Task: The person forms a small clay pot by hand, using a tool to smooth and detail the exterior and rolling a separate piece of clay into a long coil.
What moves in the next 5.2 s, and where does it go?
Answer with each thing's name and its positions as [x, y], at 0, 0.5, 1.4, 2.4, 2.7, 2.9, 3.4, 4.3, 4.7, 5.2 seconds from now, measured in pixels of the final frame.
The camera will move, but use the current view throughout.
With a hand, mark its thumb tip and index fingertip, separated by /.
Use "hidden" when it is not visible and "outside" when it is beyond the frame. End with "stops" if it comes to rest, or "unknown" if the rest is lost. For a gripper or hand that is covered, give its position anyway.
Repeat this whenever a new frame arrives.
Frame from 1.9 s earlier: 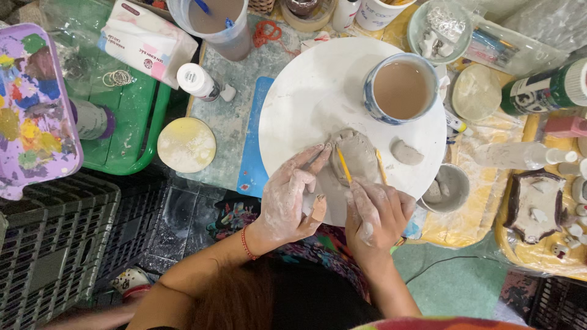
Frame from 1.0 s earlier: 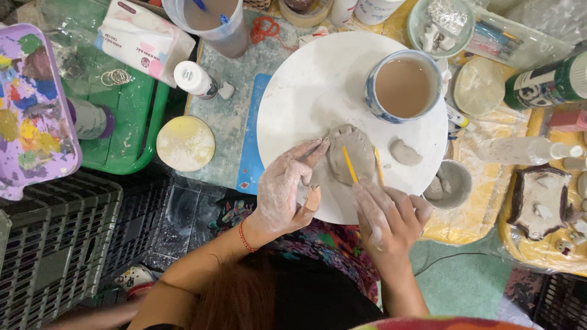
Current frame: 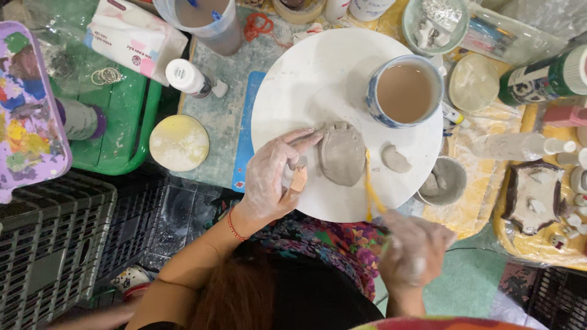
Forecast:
thin yellow sculpting stick: [375, 199] [447, 152] [399, 168] stops
small gray clay lump: [395, 159] [395, 159] [402, 178] [377, 203] [376, 199] [379, 196] [379, 194] [463, 178] [449, 112] [421, 103]
left hand: [306, 161]/[291, 163] [305, 166]/[286, 163] [327, 190]/[328, 175] [379, 216]/[370, 208] [372, 208]/[367, 203] [370, 205]/[368, 198] [369, 206]/[373, 203] [375, 193]/[372, 170] [348, 185]/[354, 160] [332, 175]/[338, 149]
right hand: [394, 232]/[391, 221] [450, 170]/[457, 174] [387, 181]/[396, 178] [385, 208]/[375, 205] [382, 206]/[369, 202] [384, 203]/[368, 200] [387, 198]/[369, 204] [457, 181]/[466, 178] [445, 125]/[447, 114] [422, 119]/[431, 114]

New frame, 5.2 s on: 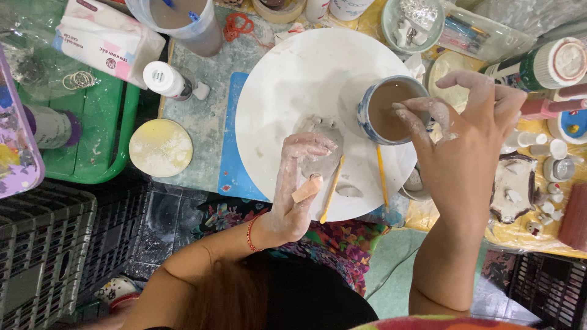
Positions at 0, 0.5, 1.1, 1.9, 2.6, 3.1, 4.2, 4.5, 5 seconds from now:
small gray clay lump: [400, 108] [395, 106] [353, 188] [320, 197] [320, 197] [321, 204] [310, 193] [309, 199] [303, 206]
left hand: [317, 178]/[322, 152] [315, 175]/[322, 152] [278, 128]/[339, 97] [292, 152]/[361, 145] [296, 150]/[365, 149] [294, 144]/[366, 131] [285, 143]/[343, 125] [279, 143]/[344, 121] [272, 143]/[337, 114]
right hand: [403, 120]/[412, 114] [403, 110]/[411, 104] [374, 185]/[386, 177] [326, 208]/[370, 190] [323, 203]/[341, 176] [332, 210]/[358, 175] [309, 214]/[358, 169] [302, 209]/[345, 170] [306, 211]/[319, 195]

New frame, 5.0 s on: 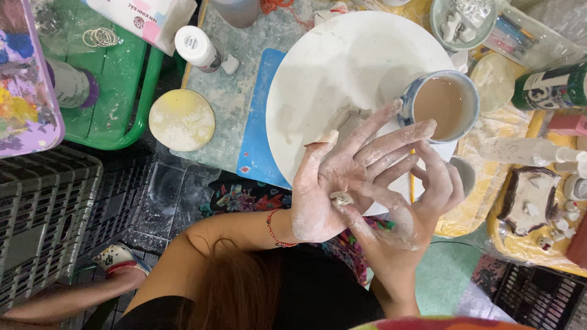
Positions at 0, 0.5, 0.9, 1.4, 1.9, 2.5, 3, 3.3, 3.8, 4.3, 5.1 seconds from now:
small gray clay lump: [341, 199] [344, 196] [340, 198] [344, 202] [351, 203] [343, 211] [343, 220] [345, 230] [349, 204] [345, 216] [344, 205]
left hand: [322, 129]/[394, 106] [343, 128]/[400, 104] [336, 126]/[395, 105] [343, 129]/[400, 114] [354, 141]/[404, 116] [364, 158]/[401, 118] [364, 157]/[393, 115] [363, 160]/[397, 122] [354, 154]/[403, 135] [361, 150]/[411, 142] [359, 151]/[404, 142]
right hand: [338, 204]/[357, 190] [338, 198]/[354, 190] [349, 197]/[350, 193] [340, 213]/[356, 196] [350, 216]/[357, 195] [340, 215]/[352, 207] [344, 225]/[349, 210] [347, 232]/[356, 215] [358, 202]/[368, 207] [365, 222]/[384, 202] [361, 209]/[366, 218]

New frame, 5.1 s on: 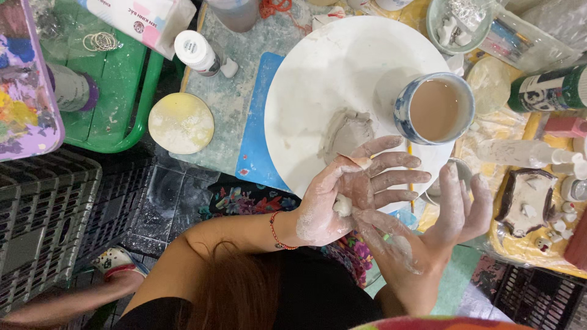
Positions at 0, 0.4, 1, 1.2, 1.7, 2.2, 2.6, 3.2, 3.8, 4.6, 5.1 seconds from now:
small gray clay lump: [342, 206] [344, 204] [349, 206] [354, 206] [349, 209] [345, 212] [341, 201] [348, 200] [348, 201] [351, 207] [347, 200]
left hand: [356, 153]/[401, 144] [350, 151]/[401, 145] [360, 153]/[408, 149] [381, 172]/[418, 163] [362, 151]/[418, 148] [361, 152]/[408, 152] [346, 137]/[391, 134] [354, 138]/[392, 136] [359, 144]/[399, 142] [362, 158]/[410, 146] [363, 157]/[401, 142]
right hand: [359, 210]/[364, 219] [353, 221]/[363, 214] [342, 220]/[370, 209] [350, 212]/[370, 205] [344, 211]/[360, 205] [344, 210]/[356, 206] [345, 213]/[355, 206] [350, 204]/[369, 213] [348, 220]/[357, 213] [344, 210]/[362, 200] [345, 201]/[356, 194]

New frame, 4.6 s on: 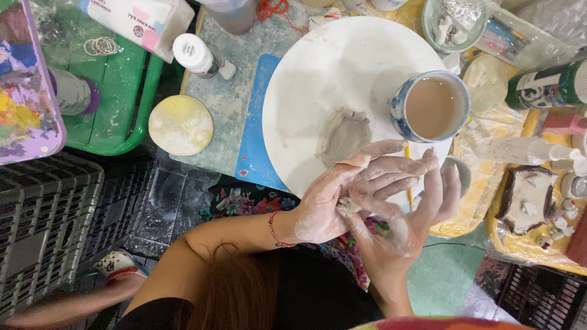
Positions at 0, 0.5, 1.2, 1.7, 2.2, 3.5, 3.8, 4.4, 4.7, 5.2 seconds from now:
small gray clay lump: [348, 204] [344, 197] [349, 208] [348, 211] [350, 193] [348, 183] [352, 183] [359, 196] [366, 185] [407, 107]
left hand: [357, 156]/[405, 143] [359, 155]/[396, 140] [364, 158]/[403, 146] [370, 167]/[397, 147] [390, 197]/[390, 165] [359, 143]/[387, 125] [360, 142]/[397, 123] [354, 157]/[412, 144] [360, 129]/[425, 103] [427, 5]/outside
right hand: [342, 208]/[359, 198] [342, 199]/[353, 191] [343, 208]/[364, 184] [352, 208]/[359, 203] [369, 200]/[385, 197] [367, 186]/[360, 183] [363, 195]/[369, 186] [356, 198]/[375, 189] [370, 192]/[400, 173] [415, 135]/[428, 96]

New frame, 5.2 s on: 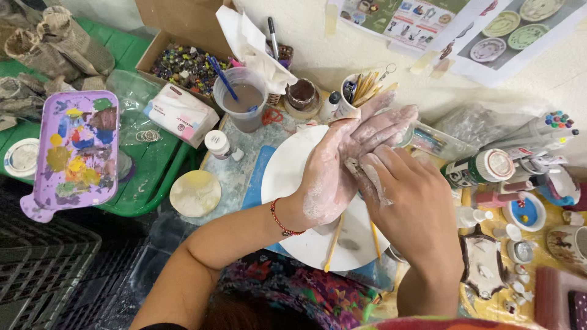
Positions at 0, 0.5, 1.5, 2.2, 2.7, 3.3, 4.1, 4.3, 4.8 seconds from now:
small gray clay lump: [353, 166] [357, 143] [366, 131] [362, 133] [362, 137] [353, 123] [353, 116] [363, 115] [344, 120]
left hand: [351, 113]/[392, 93] [357, 84]/[397, 62] [389, 75]/[442, 51] [365, 67]/[427, 43] [376, 67]/[423, 42] [348, 49]/[417, 26] [369, 52]/[404, 16] [367, 55]/[401, 16] [335, 45]/outside
right hand: [363, 184]/[365, 159] [368, 158]/[374, 142] [365, 153]/[379, 114] [377, 148]/[378, 123] [372, 142]/[385, 121] [358, 141]/[366, 114] [362, 132]/[371, 109] [357, 129]/[393, 113] [341, 124]/[452, 56]

